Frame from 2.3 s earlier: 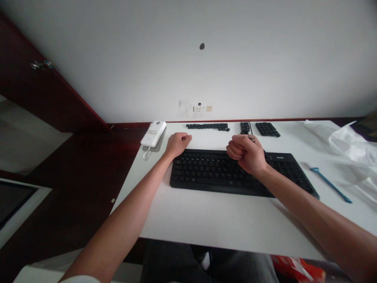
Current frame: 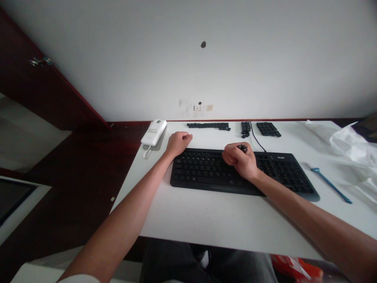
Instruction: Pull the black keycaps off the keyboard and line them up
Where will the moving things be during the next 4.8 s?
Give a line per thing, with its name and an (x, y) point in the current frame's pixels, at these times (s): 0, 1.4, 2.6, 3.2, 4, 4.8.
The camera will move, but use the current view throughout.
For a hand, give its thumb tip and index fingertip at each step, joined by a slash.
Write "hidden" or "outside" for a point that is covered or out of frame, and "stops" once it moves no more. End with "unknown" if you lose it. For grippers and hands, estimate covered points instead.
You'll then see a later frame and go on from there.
black handheld tool with metal end: (242, 149) (240, 149) (255, 145) (248, 148) (242, 149) (235, 146)
left hand: (191, 136)/(182, 142) (191, 135)/(182, 142) (192, 136)/(182, 142) (192, 136)/(182, 142) (192, 136)/(183, 143) (220, 156)/(201, 155)
right hand: (224, 146)/(238, 162) (223, 148)/(237, 162) (234, 143)/(250, 156) (229, 144)/(242, 160) (226, 146)/(239, 160) (246, 127)/(235, 142)

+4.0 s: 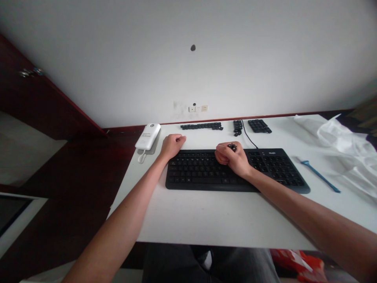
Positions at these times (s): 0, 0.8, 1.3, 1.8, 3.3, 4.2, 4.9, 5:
black handheld tool with metal end: (232, 148) (226, 144) (227, 144) (225, 141) (241, 135) (223, 130) (233, 143) (234, 139)
left hand: (185, 137)/(177, 145) (212, 156)/(194, 155) (216, 157)/(198, 162) (201, 142)/(186, 151) (185, 136)/(175, 144) stops
right hand: (216, 145)/(230, 159) (234, 126)/(226, 141) (228, 132)/(229, 143) (225, 136)/(221, 139) (236, 135)/(229, 131) (221, 132)/(213, 129) (232, 145)/(221, 141) (232, 142)/(222, 138)

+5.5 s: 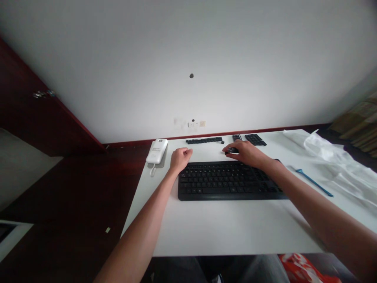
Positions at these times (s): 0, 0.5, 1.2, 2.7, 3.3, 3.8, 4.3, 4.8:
black handheld tool with metal end: (233, 150) (241, 167) (244, 165) (243, 167) (253, 152) (250, 149) (241, 157) (240, 159)
black keycap: (227, 151) (229, 171) (233, 171) (233, 174) hidden hidden hidden hidden
right hand: (228, 153)/(223, 151) (231, 173)/(228, 171) (235, 172)/(232, 171) (235, 175)/(233, 173) (243, 140)/(250, 153) (234, 148)/(247, 158) (234, 145)/(236, 150) (237, 145)/(237, 150)

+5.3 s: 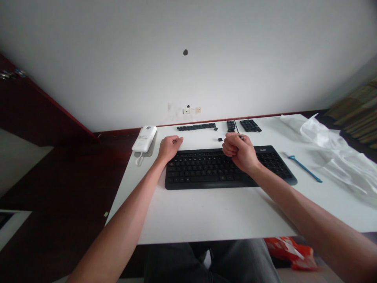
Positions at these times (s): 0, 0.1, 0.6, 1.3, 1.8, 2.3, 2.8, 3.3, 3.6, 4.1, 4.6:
black handheld tool with metal end: (240, 138) (240, 140) (236, 143) (237, 143) (235, 144) (235, 145) (233, 145) (242, 141) (236, 144) (242, 139) (244, 129)
right hand: (224, 135)/(238, 147) (223, 136)/(236, 148) (220, 140)/(231, 153) (221, 141)/(231, 154) (220, 142)/(228, 155) (220, 142)/(229, 156) (218, 143)/(227, 156) (225, 138)/(236, 150) (220, 142)/(230, 155) (227, 136)/(237, 149) (234, 127)/(232, 127)

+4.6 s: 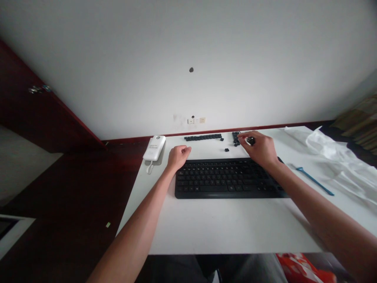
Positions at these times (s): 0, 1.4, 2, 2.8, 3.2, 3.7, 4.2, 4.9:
black handheld tool with metal end: (250, 141) (250, 142) (251, 150) (248, 148) (244, 149) (244, 148) (233, 149) (248, 146)
black keycap: (227, 149) (227, 149) (227, 149) (227, 149) (227, 149) (227, 149) (227, 149) (238, 148)
black keycap: (222, 139) (238, 145) (240, 154) (239, 151) (237, 151) stops
right hand: (240, 138)/(239, 138) (241, 146)/(237, 142) (242, 155)/(235, 150) (242, 151)/(237, 148) (239, 152)/(235, 151) (239, 151)/(234, 148) (229, 151)/(224, 146) (241, 149)/(234, 145)

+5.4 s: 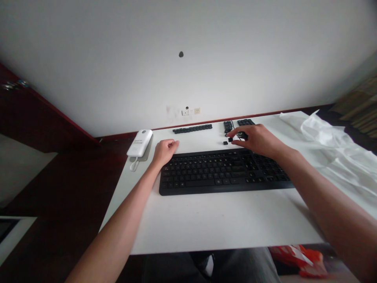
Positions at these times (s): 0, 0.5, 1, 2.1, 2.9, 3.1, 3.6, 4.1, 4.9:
black handheld tool with metal end: (242, 135) (241, 140) (236, 152) (235, 154) (236, 155) (244, 137) (235, 147) (248, 137) (234, 144)
black keycap: (230, 140) (229, 147) (226, 161) (226, 165) (227, 165) hidden hidden hidden hidden
right hand: (233, 140)/(228, 137) (231, 148)/(227, 144) (229, 162)/(225, 160) (227, 165)/(226, 164) (228, 166)/(228, 164) (228, 146)/(233, 145) (230, 131)/(230, 139) (228, 135)/(244, 148) (217, 144)/(234, 154)

